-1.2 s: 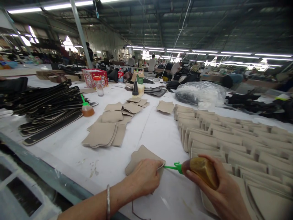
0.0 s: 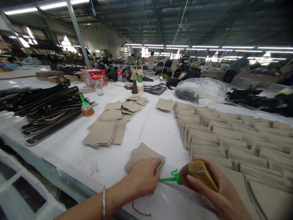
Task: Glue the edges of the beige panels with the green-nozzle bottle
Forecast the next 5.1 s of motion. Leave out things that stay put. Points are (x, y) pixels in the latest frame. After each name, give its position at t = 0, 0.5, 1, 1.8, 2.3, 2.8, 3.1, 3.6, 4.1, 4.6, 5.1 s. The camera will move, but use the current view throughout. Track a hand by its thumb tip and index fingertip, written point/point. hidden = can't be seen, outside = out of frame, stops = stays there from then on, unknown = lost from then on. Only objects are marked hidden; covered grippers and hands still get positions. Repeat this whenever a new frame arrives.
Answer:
green-nozzle glue bottle: (195, 175) (198, 176) (193, 187) (197, 173) (194, 179) (194, 181) (195, 184) (198, 181) (196, 187) (199, 170) (198, 175)
right hand: (191, 169)/(196, 159) (190, 178)/(196, 166) (190, 183)/(194, 169) (191, 174)/(196, 162) (191, 174)/(194, 164) (190, 180)/(192, 169) (189, 183)/(192, 169) (192, 185)/(196, 168) (190, 186)/(194, 171) (192, 171)/(199, 159) (192, 175)/(197, 161)

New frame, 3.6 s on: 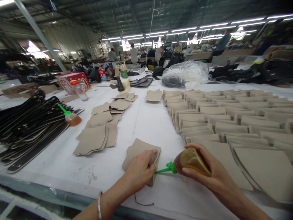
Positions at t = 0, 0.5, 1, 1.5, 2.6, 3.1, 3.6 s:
green-nozzle glue bottle: (190, 162) (188, 168) (189, 151) (189, 157) hidden (238, 161) (204, 153)
left hand: (151, 165)/(158, 152) (151, 165)/(158, 152) (151, 162)/(158, 152) (152, 163)/(158, 152) (142, 153)/(143, 143) (158, 161)/(152, 150) (150, 156)/(158, 147)
right hand: (184, 167)/(187, 150) (182, 168)/(186, 153) (183, 154)/(189, 141) (183, 158)/(187, 144) unknown

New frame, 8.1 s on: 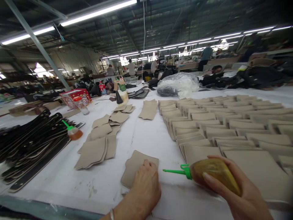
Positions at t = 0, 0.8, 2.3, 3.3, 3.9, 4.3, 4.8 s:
green-nozzle glue bottle: (212, 175) (182, 157) (185, 159) (184, 175) (184, 176) (185, 168) (186, 162)
left hand: (152, 181)/(153, 171) (150, 170)/(157, 161) (151, 172)/(156, 166) stops
right hand: (207, 173)/(211, 159) (175, 157)/(183, 147) (177, 160)/(185, 149) (177, 177)/(182, 163) (178, 177)/(183, 163) (178, 170)/(183, 157) (179, 164)/(185, 152)

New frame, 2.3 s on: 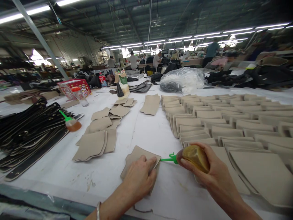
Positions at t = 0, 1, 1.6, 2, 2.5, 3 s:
green-nozzle glue bottle: (192, 158) (190, 175) (190, 176) (191, 168) (192, 162) (190, 161)
right hand: (184, 159)/(192, 148) (184, 177)/(188, 162) (184, 177)/(189, 162) (184, 169)/(189, 155) (185, 164)/(191, 150) (184, 161)/(191, 150)

